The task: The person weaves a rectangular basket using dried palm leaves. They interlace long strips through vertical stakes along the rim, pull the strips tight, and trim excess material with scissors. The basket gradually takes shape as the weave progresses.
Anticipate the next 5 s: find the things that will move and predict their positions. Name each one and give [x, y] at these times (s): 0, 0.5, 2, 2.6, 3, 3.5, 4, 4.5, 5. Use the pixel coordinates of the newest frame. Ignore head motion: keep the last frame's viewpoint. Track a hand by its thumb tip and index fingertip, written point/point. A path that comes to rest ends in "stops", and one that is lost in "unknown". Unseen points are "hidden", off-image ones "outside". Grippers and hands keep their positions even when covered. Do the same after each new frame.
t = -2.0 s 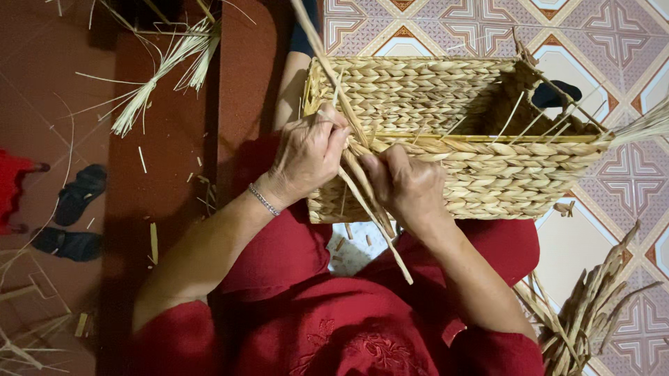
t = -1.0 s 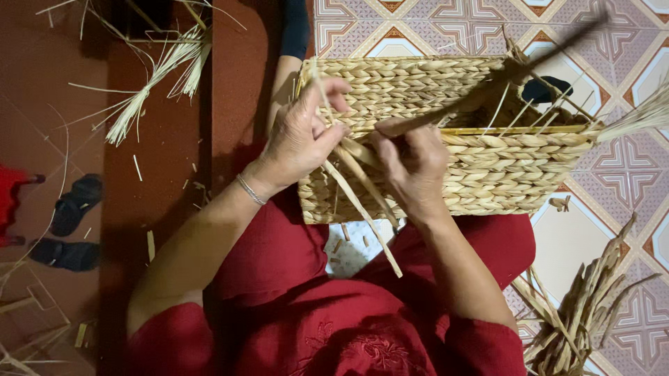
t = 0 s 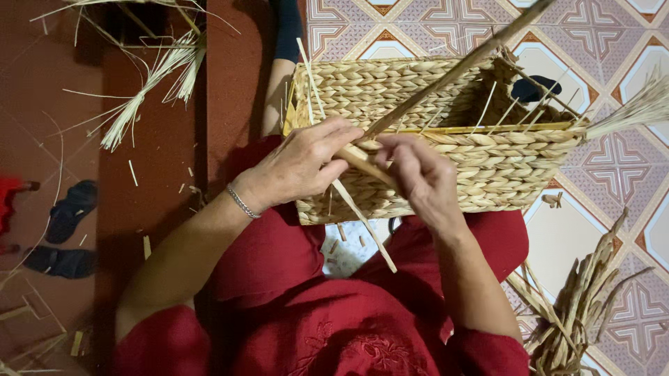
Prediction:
long brown dried leaf strip: [455, 71] [471, 157] [354, 61] [350, 62] [364, 69] [372, 63] [393, 62] [474, 117] [424, 168]
short tan dried leaf strip: [361, 159] [375, 103] [370, 149] [374, 141] [376, 140] [381, 140] [389, 146] [379, 155] [369, 164]
left hand: [340, 159]/[360, 131] [346, 135]/[350, 122] [357, 123]/[346, 121] [340, 124]/[342, 118] [360, 133]/[353, 126] [361, 122]/[350, 109] [356, 130]/[355, 120] [357, 145]/[363, 138] [354, 122]/[354, 116]
right hand: [390, 154]/[380, 143] [368, 154]/[364, 147] [377, 161]/[398, 166] [379, 157]/[395, 157] [368, 150]/[381, 132] [365, 163]/[376, 148] [366, 179]/[372, 164] [375, 171]/[379, 156] [391, 152]/[402, 150]

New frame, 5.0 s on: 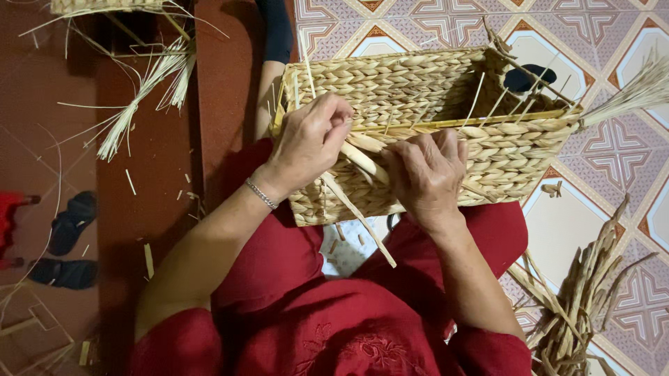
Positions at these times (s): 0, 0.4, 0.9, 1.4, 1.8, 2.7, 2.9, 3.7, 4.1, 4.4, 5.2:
long brown dried leaf strip: [418, 163] [450, 172] [443, 159] [410, 173] hidden hidden hidden [385, 192] [384, 199] stops
short tan dried leaf strip: [363, 161] [358, 154] [372, 157] [370, 106] [361, 141] [397, 129] [398, 130] [382, 137] [378, 151] [402, 149] [399, 142]
left hand: [346, 120]/[346, 114] [350, 127]/[359, 120] [347, 151]/[361, 132] [347, 134]/[347, 124] [341, 148]/[348, 132] [359, 135]/[362, 131] [356, 148]/[360, 143] [353, 147]/[356, 142] [357, 141]/[353, 139] [366, 135]/[372, 129] [372, 153]/[365, 151]
right hand: [385, 149]/[395, 146] [364, 175]/[376, 158] [373, 169]/[382, 160] [409, 141]/[386, 130] [365, 142]/[370, 134] [365, 150]/[367, 144] [365, 150]/[370, 146] [375, 144]/[401, 130] [378, 158]/[396, 153] [406, 159]/[430, 130] [378, 154]/[405, 124]

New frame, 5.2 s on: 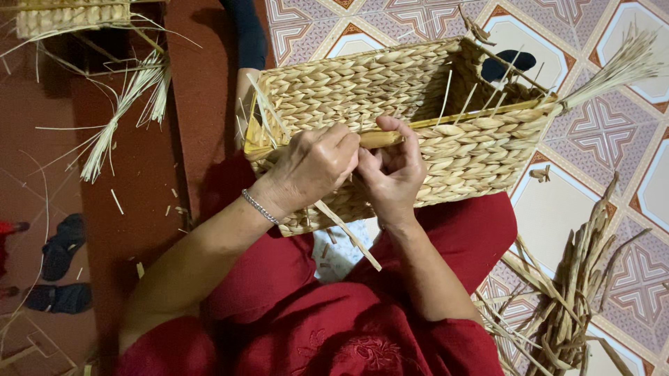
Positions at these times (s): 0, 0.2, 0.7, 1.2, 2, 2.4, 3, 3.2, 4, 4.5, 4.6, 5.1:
long brown dried leaf strip: [371, 195] [370, 194] [368, 193] [369, 198] [398, 183] [463, 165] [439, 145] [437, 156] [444, 116] [440, 149] [420, 145] [379, 141]
short tan dried leaf strip: [379, 138] [374, 144] [372, 139] [362, 153] hidden hidden hidden hidden hidden hidden hidden hidden
left hand: [353, 151]/[346, 149] [352, 137]/[348, 137] [336, 149]/[338, 130] [325, 133]/[328, 135] [338, 131]/[360, 122] [349, 156]/[365, 127] [343, 143]/[350, 134] [344, 142]/[352, 131] [350, 137]/[351, 123] [356, 135]/[365, 125] [354, 139]/[365, 132] [349, 145]/[348, 143]
right hand: [361, 151]/[385, 119] [360, 159]/[375, 128] [377, 141]/[393, 133] [379, 150]/[393, 158] [376, 171]/[380, 146] [383, 149]/[375, 137] [364, 145]/[371, 133] [360, 141]/[372, 136] [361, 147]/[363, 142] [380, 158]/[377, 143] [390, 150]/[396, 135] [377, 135]/[390, 132]

